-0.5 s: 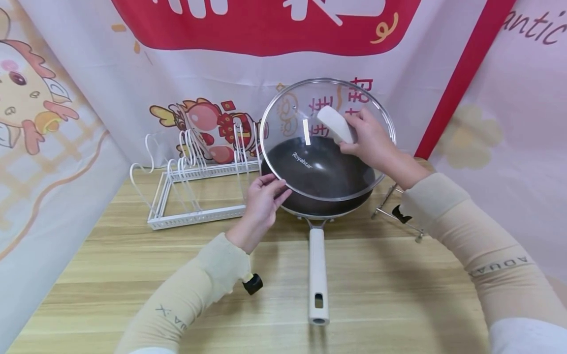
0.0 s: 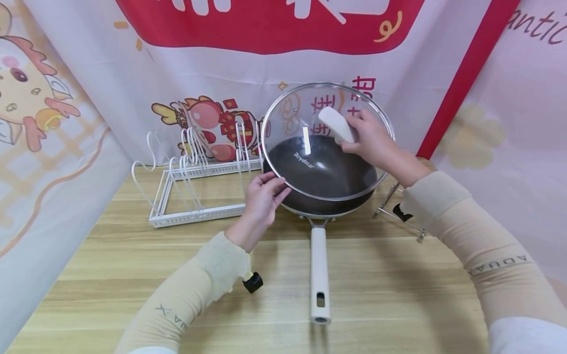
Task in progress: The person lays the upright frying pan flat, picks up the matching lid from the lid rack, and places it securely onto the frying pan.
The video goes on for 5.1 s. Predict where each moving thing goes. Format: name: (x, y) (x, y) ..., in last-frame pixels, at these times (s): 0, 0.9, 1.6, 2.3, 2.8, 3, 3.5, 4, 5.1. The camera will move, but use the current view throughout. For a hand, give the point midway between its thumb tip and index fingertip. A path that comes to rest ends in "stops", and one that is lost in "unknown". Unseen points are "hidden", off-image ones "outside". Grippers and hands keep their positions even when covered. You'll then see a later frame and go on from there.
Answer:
glass pan lid with white handle: (328, 142) (326, 148) (325, 155) (323, 160) (322, 162) (322, 163) (322, 165) (321, 169) (320, 173)
left hand: (275, 177) (277, 180) (278, 186) (278, 189) (276, 191) (276, 191) (276, 193) (277, 196) (275, 197)
right hand: (338, 132) (335, 139) (334, 144) (332, 148) (330, 149) (330, 150) (329, 152) (327, 155) (325, 159)

